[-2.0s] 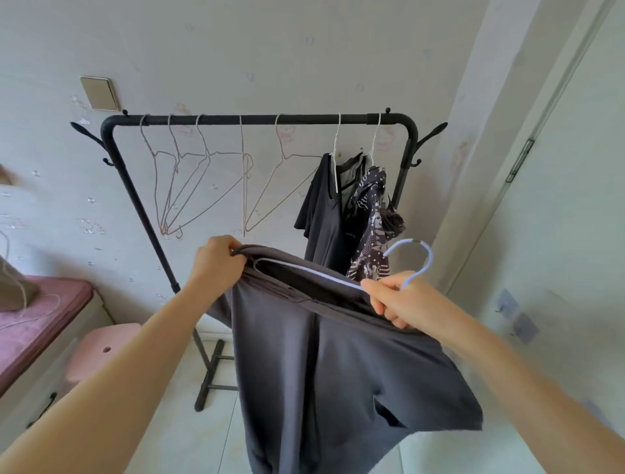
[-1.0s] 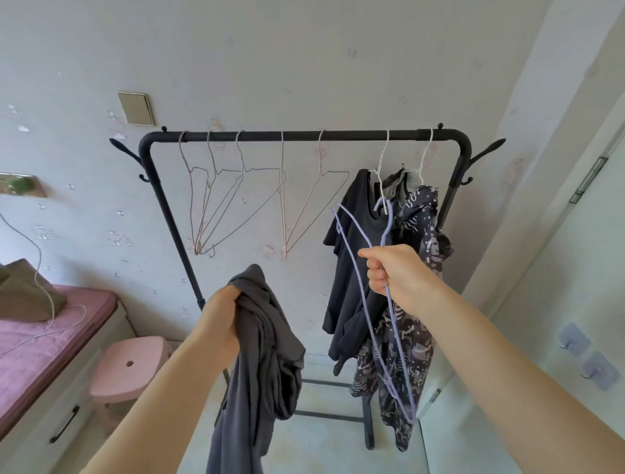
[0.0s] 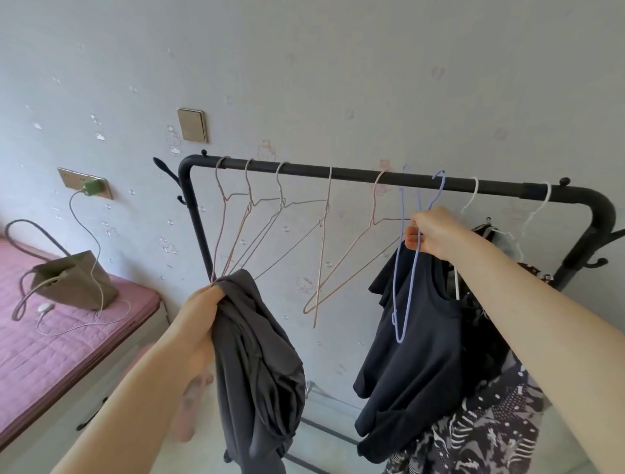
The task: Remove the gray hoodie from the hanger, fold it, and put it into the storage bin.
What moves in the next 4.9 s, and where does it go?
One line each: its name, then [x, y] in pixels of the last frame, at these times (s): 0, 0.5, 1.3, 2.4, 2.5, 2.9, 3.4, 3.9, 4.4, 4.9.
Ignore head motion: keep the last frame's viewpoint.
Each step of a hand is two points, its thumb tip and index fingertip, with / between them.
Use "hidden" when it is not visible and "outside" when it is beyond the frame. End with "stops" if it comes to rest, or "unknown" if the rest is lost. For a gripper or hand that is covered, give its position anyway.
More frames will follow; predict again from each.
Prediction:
gray sleeveless hoodie: [257, 371] [228, 399] [178, 450] outside outside hidden hidden hidden hidden hidden
blue wire hanger: [410, 259] [409, 273] [397, 259] hidden hidden hidden hidden hidden hidden hidden
left hand: [229, 286]/[243, 288] [210, 302]/[225, 300] [156, 307]/[170, 309] unknown
right hand: [413, 221]/[408, 220] [416, 235]/[416, 229] [325, 349]/[333, 318] outside outside unknown

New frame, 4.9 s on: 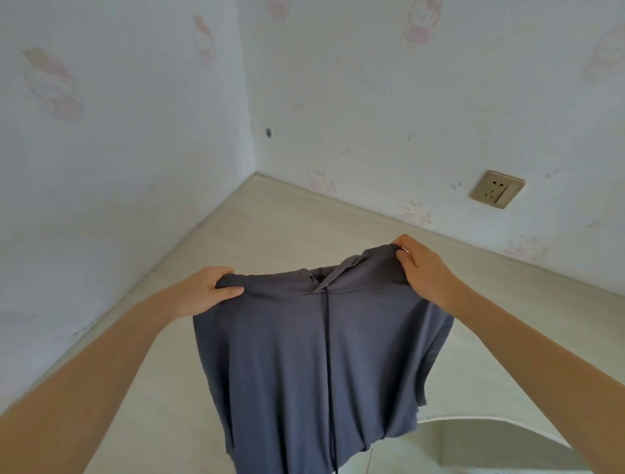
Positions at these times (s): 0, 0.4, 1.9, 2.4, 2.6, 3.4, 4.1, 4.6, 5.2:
gray sleeveless hoodie: [317, 366] [299, 298] [296, 268] [294, 256] [294, 260] [298, 271] [299, 280] [307, 280] [298, 280]
left hand: [240, 289]/[226, 295] [241, 223]/[225, 226] [258, 195]/[256, 208] [258, 195]/[257, 194] [259, 189]/[261, 201] [258, 241]/[265, 242] [274, 242]/[264, 214] [296, 237]/[303, 217] [372, 243]/[359, 244]
right hand: [401, 249]/[389, 253] [367, 202]/[357, 199] [316, 185]/[315, 196] [316, 187]/[311, 184] [313, 182]/[308, 192] [333, 220]/[323, 225] [307, 235]/[299, 213] [341, 210]/[343, 206] [348, 200]/[353, 206]

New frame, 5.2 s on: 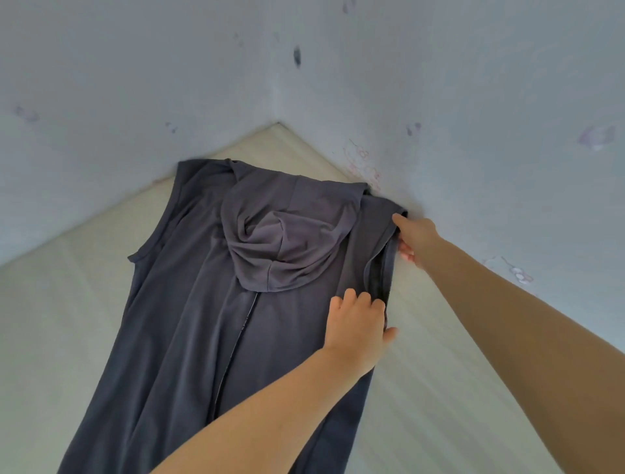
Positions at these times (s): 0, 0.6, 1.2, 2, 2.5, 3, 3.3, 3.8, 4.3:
gray sleeveless hoodie: [249, 327] [230, 335] [191, 298] [193, 305] [154, 367] [148, 432] [131, 455] outside [90, 459]
left hand: [396, 319]/[374, 308] [338, 300]/[323, 306] [136, 252]/[136, 251] [130, 252]/[114, 252] [138, 425]/[136, 404] outside outside outside outside
right hand: [393, 217]/[397, 231] [387, 168]/[390, 169] [191, 125]/[194, 126] [187, 172]/[186, 161] [166, 316]/[157, 313] [163, 417]/[170, 393] [152, 412]/[180, 395] [93, 372]/[108, 383] [49, 397]/[73, 411]

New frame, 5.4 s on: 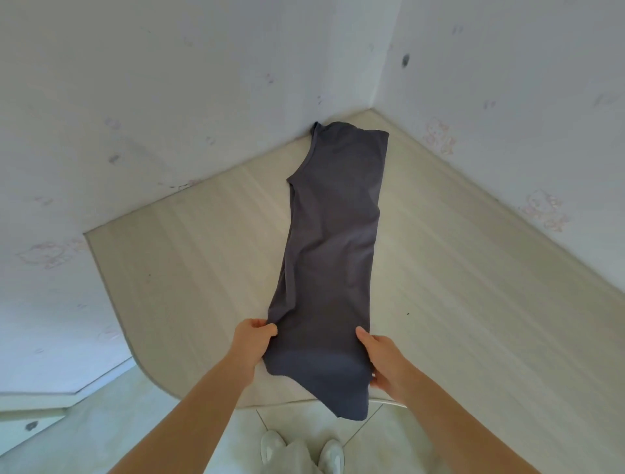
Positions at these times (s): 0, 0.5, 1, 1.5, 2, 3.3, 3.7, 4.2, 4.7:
gray sleeveless hoodie: [329, 264] [334, 283] [317, 295] [326, 234] [334, 219] [337, 227] [335, 230] [323, 245] [327, 243]
left hand: [276, 334]/[277, 337] [278, 350]/[279, 353] [252, 367]/[242, 343] [287, 252]/[288, 256] [287, 266]/[280, 265] [290, 295]/[294, 262] [274, 279]/[277, 271] [243, 215]/[247, 205] [270, 194]/[266, 182]
right hand: [355, 330]/[348, 342] [367, 358]/[368, 370] [379, 395]/[382, 382] [392, 277]/[381, 275] [364, 275]/[369, 278] [385, 302]/[388, 270] [400, 299]/[388, 288] [429, 237]/[418, 225] [405, 199]/[395, 195]

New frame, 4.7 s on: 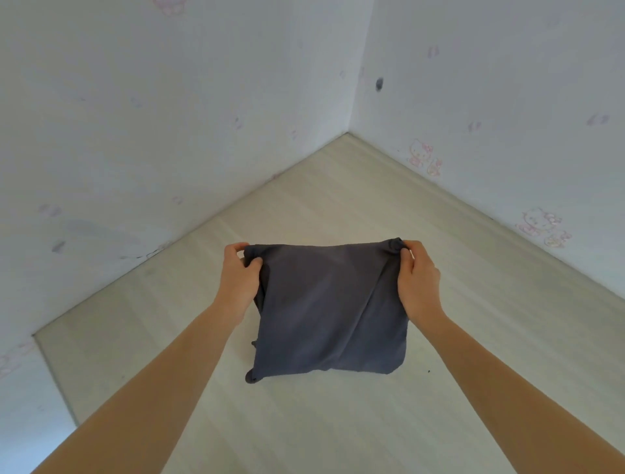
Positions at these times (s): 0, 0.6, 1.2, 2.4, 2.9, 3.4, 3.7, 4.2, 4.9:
gray sleeveless hoodie: [330, 309] [330, 302] [332, 312] outside outside outside outside outside outside
left hand: [256, 259]/[250, 244] [278, 291]/[274, 299] [281, 278]/[284, 297] outside outside outside outside outside outside
right hand: [410, 249]/[397, 244] [371, 290]/[382, 292] [383, 289]/[374, 305] outside unknown

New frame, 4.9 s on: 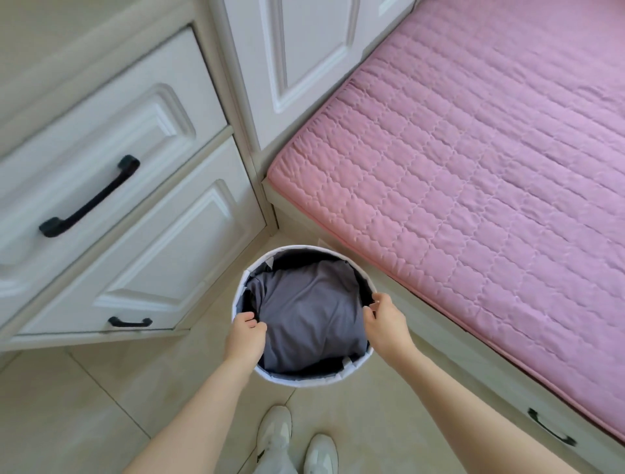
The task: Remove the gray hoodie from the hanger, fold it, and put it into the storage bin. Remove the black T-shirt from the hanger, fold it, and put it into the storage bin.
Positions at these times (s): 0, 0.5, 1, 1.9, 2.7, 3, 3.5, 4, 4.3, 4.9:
left hand: [262, 328]/[255, 315] [256, 387]/[277, 371] unknown
right hand: [368, 307]/[375, 296] [445, 396]/[425, 372] unknown

